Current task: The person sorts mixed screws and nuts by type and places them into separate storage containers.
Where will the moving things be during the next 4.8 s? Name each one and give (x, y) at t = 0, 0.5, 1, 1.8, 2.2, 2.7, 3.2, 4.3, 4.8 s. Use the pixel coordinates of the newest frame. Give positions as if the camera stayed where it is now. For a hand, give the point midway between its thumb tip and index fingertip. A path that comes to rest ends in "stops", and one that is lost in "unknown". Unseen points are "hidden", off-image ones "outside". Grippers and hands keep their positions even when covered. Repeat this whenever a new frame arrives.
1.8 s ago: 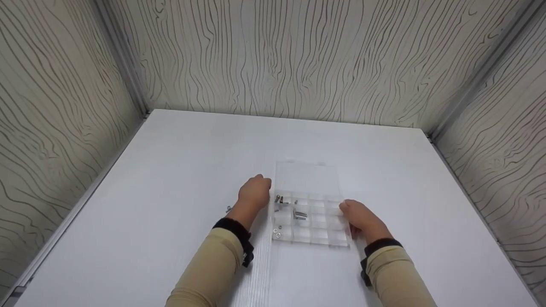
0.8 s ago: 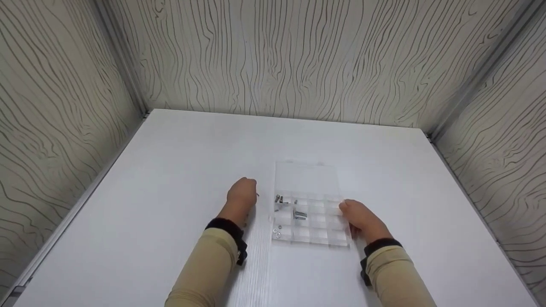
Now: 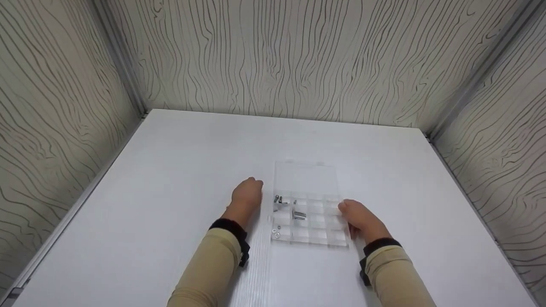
left hand: (265, 194) (261, 201) (275, 205) (284, 218) (270, 210) (251, 223) (256, 217) (281, 236) (265, 222)

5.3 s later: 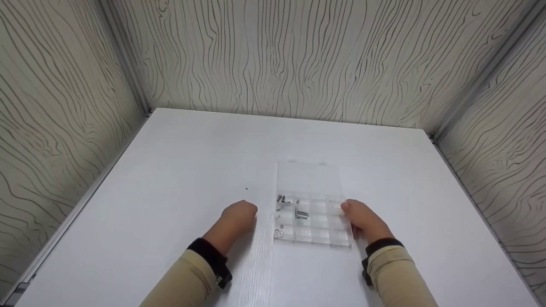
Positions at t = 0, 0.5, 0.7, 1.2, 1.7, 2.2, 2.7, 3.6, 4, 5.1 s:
left hand: (255, 229) (259, 229) (269, 225) (285, 230) (285, 231) (260, 215) (248, 225) (263, 217) (284, 229) (257, 209)

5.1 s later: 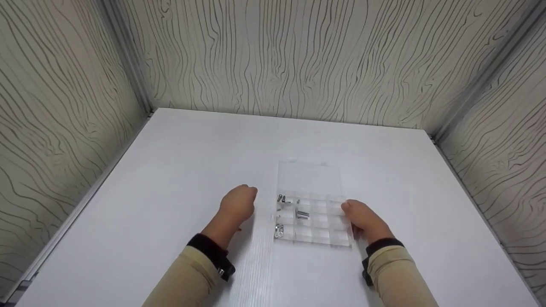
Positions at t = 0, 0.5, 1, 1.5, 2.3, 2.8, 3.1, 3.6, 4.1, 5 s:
left hand: (257, 209) (245, 211) (245, 213) (266, 211) (303, 207) (301, 208) (287, 200) (253, 194) (253, 196) (269, 201)

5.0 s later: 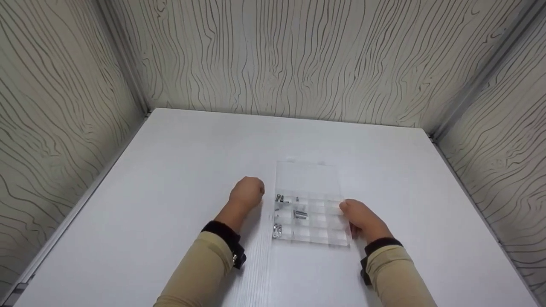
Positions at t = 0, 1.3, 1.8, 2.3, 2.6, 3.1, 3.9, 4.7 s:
left hand: (268, 201) (255, 218) (254, 218) (277, 203) (298, 202) (304, 209) (267, 209) (247, 223)

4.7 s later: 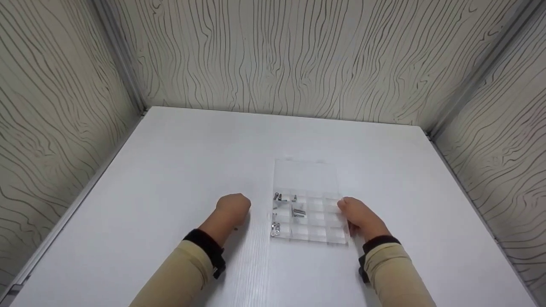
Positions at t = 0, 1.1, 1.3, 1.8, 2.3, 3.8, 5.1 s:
left hand: (245, 222) (281, 214) (280, 214) (280, 211) (250, 210) (239, 212) (281, 227)

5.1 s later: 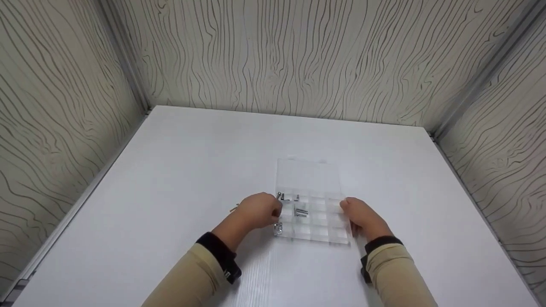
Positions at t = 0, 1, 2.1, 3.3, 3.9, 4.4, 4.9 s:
left hand: (283, 226) (245, 233) (267, 216) (300, 203) (266, 200) (249, 216) (251, 215)

